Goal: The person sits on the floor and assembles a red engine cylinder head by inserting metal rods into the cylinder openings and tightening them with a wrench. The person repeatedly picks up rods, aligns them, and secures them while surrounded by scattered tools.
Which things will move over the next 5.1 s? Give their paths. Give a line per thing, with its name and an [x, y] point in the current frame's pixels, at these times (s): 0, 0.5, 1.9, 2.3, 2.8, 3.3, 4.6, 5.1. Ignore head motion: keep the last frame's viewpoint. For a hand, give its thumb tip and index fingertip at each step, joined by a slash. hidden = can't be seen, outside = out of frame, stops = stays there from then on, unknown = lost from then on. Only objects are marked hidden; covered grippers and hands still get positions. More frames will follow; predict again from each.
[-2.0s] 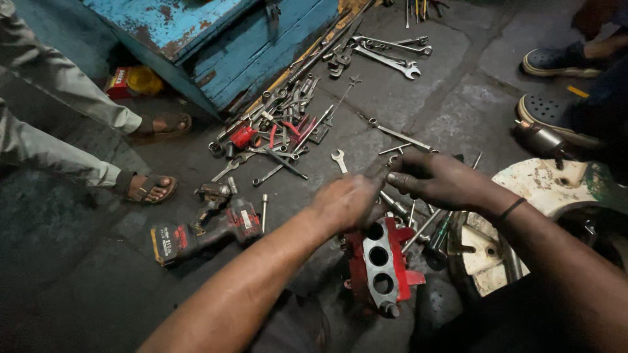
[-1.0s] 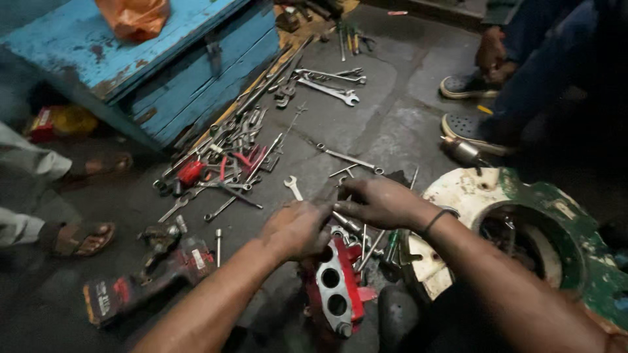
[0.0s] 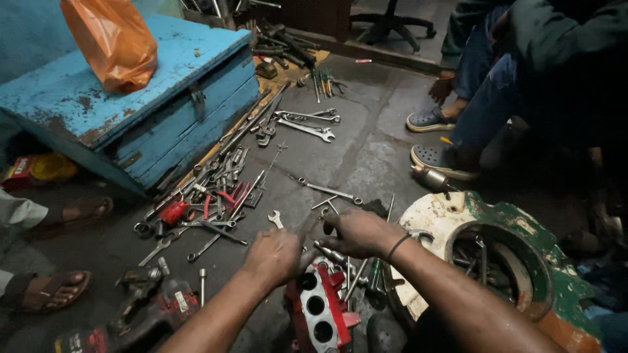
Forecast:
left hand: [317, 254]/[295, 247] [313, 261]/[311, 231] [308, 240]/[311, 241] [300, 241]/[306, 242] [313, 262]/[318, 245] [305, 259]/[303, 249] [299, 219]/[294, 210] unknown
right hand: [324, 245]/[332, 230] [325, 249]/[333, 235] [334, 254]/[337, 240] [311, 261]/[316, 240] [320, 252]/[310, 239] [325, 250]/[327, 236] [289, 214]/[294, 206] unknown

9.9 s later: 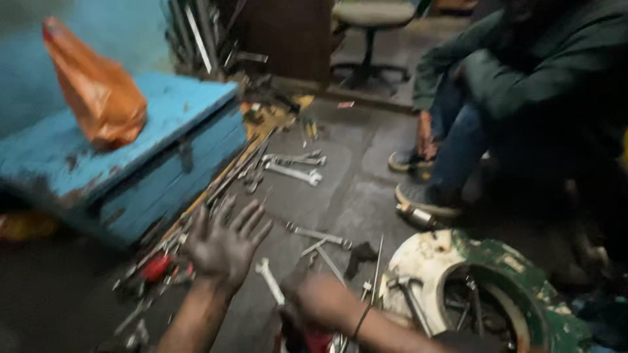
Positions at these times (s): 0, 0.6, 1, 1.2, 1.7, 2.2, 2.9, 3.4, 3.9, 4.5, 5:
left hand: [199, 207]/[236, 197] [251, 204]/[268, 196] [271, 200]/[270, 198] [276, 206]/[273, 206] [285, 215]/[281, 217] [279, 246]/[274, 247] [297, 314]/[300, 298] [301, 303]/[298, 297] [303, 308]/[304, 299] [300, 317]/[298, 291] [277, 281]/[272, 269]
right hand: [292, 304]/[291, 294] [293, 305]/[295, 294] [299, 293]/[294, 270] [294, 292]/[300, 278] [293, 293]/[302, 281] [290, 301]/[294, 288] [291, 266]/[306, 262] [297, 279]/[307, 269] [305, 279]/[310, 269] [326, 292]/[332, 281] [305, 310]/[300, 286]

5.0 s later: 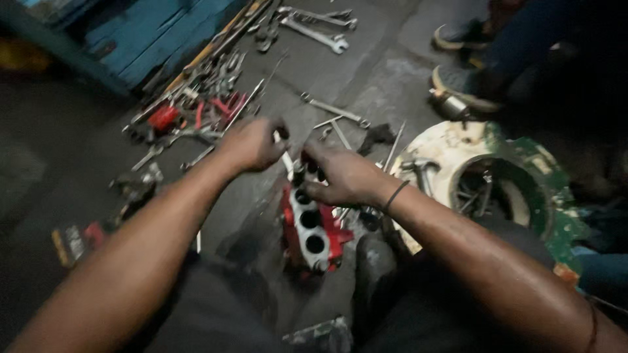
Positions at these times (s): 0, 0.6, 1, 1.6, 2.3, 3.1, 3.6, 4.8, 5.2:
left hand: [288, 147]/[282, 135] [290, 147]/[283, 137] [289, 147]/[281, 138] [292, 147]/[284, 138] [293, 144]/[285, 135] [217, 42]/[111, 1] [102, 22]/outside [281, 124]/[301, 74] [297, 126]/[301, 64]
right hand: [314, 176]/[312, 153] [300, 176]/[300, 153] [296, 178]/[306, 158] [298, 176]/[304, 158] [301, 176]/[316, 163] [298, 173]/[301, 146] [296, 179]/[294, 148] [303, 171]/[310, 161] [302, 164]/[312, 157]

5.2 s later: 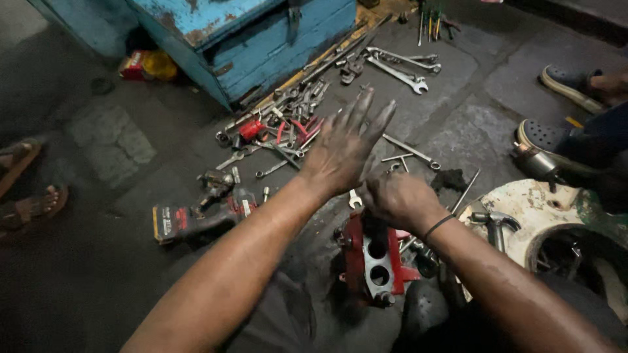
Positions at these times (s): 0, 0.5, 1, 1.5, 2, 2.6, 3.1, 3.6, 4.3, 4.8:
left hand: [370, 157]/[389, 103] [365, 162]/[380, 103] [358, 180]/[370, 126] [369, 231]/[370, 201] [360, 222]/[364, 182] [364, 216]/[363, 174] [358, 202]/[358, 185] [367, 203]/[380, 184] [373, 211]/[366, 188] [380, 213]/[377, 189]
right hand: [366, 194]/[376, 189] [362, 204]/[371, 197] [362, 202]/[369, 188] [366, 214]/[369, 184] [370, 208]/[372, 186] [373, 213]/[371, 186] [373, 202]/[380, 185] [404, 178]/[401, 165] [426, 170]/[428, 166] [419, 179]/[420, 170]

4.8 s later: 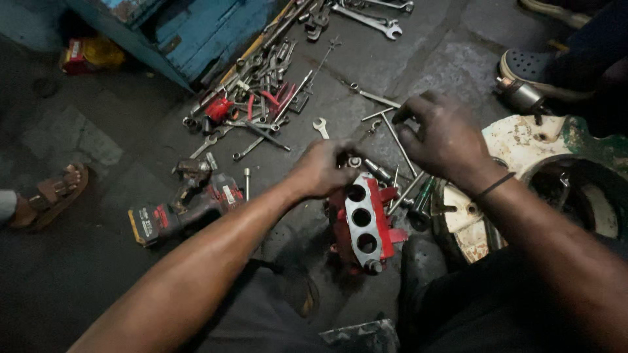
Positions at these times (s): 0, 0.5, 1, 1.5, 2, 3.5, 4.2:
left hand: [367, 176]/[360, 150] [359, 173]/[348, 153] [365, 175]/[358, 141] [364, 173]/[354, 146] [366, 172]/[358, 144] [342, 176]/[333, 164] [352, 173]/[343, 166]
right hand: [401, 133]/[401, 124] [395, 138]/[395, 125] [400, 137]/[380, 143] [385, 171]/[394, 157] [398, 176]/[403, 162] [355, 161]/[358, 151] [363, 174]/[348, 149]

